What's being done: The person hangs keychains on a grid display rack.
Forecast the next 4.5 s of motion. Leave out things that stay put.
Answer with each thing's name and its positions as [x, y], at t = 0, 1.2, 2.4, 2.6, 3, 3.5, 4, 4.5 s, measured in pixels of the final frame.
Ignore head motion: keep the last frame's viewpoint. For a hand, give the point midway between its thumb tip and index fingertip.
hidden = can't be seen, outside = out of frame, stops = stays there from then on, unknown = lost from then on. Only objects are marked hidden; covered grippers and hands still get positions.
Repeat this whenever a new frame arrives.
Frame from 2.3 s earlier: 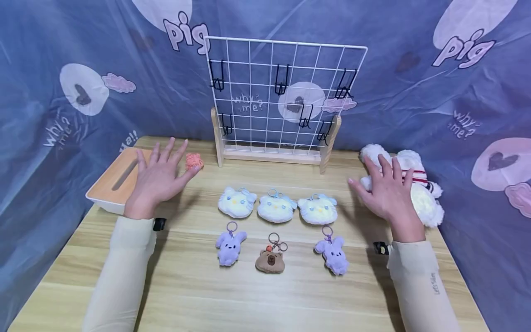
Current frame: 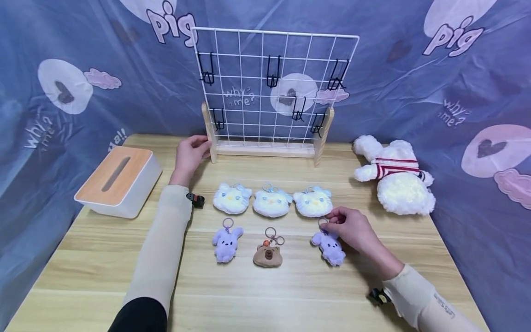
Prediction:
purple plush bunny keychain: [330, 247] [330, 246] [333, 238] [332, 238] [333, 235] [334, 223] [335, 212] [336, 202]
right hand: [330, 225] [334, 227] [345, 217] [346, 217] [348, 215] [350, 209] [352, 197] [354, 186]

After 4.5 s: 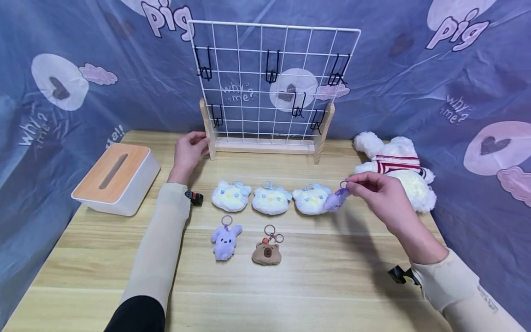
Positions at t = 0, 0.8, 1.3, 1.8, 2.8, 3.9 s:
purple plush bunny keychain: [336, 200] [331, 181] [324, 166] [319, 156] [314, 151] [312, 150]
right hand: [355, 184] [348, 160] [342, 150] [336, 139] [330, 131] [328, 127]

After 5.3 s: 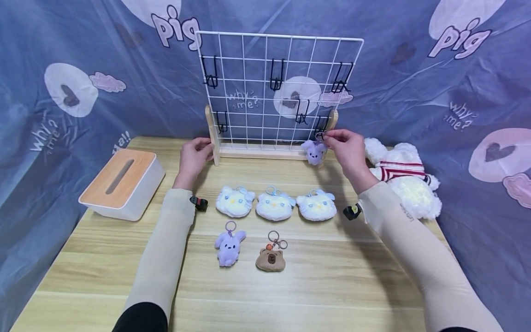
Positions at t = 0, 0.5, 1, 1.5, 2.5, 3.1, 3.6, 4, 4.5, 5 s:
right hand: [332, 134] [335, 136] [331, 141] [320, 147] [299, 185] [286, 211] [282, 229] [280, 236] [278, 240] [279, 242]

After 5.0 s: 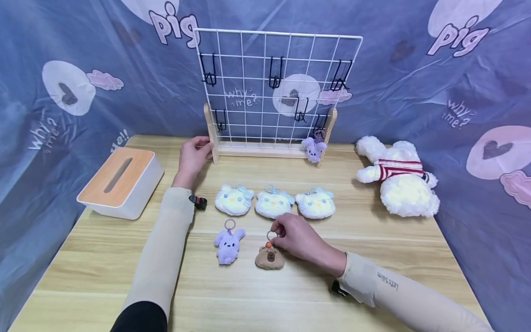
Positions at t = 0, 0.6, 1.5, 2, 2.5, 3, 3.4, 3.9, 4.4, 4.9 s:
brown capybara plush keychain: [270, 258] [270, 257] [271, 256] [271, 254] [272, 249] [273, 245] [273, 237] [276, 232] [278, 224] [283, 212]
right hand: [278, 240] [280, 239] [280, 235] [280, 232] [283, 229] [284, 228] [285, 226] [287, 223] [289, 215] [295, 201]

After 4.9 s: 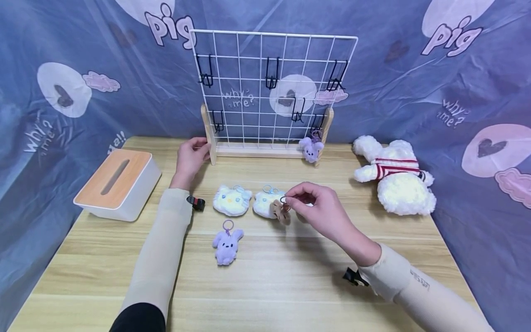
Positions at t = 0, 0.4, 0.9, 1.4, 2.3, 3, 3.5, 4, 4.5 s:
brown capybara plush keychain: [280, 212] [283, 203] [287, 194] [294, 179] [299, 154] [300, 145] [298, 143] [297, 140] [295, 137]
right hand: [292, 201] [295, 192] [299, 178] [308, 160] [314, 133] [315, 124] [313, 120] [310, 118] [308, 114]

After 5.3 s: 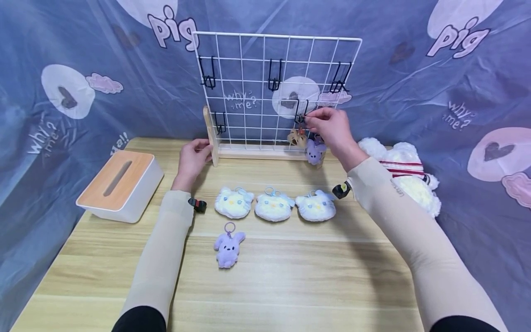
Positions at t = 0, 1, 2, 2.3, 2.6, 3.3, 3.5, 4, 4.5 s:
right hand: [312, 117] [316, 137] [267, 185] [256, 195] [250, 204] [237, 221] [235, 225] [232, 227] [231, 228]

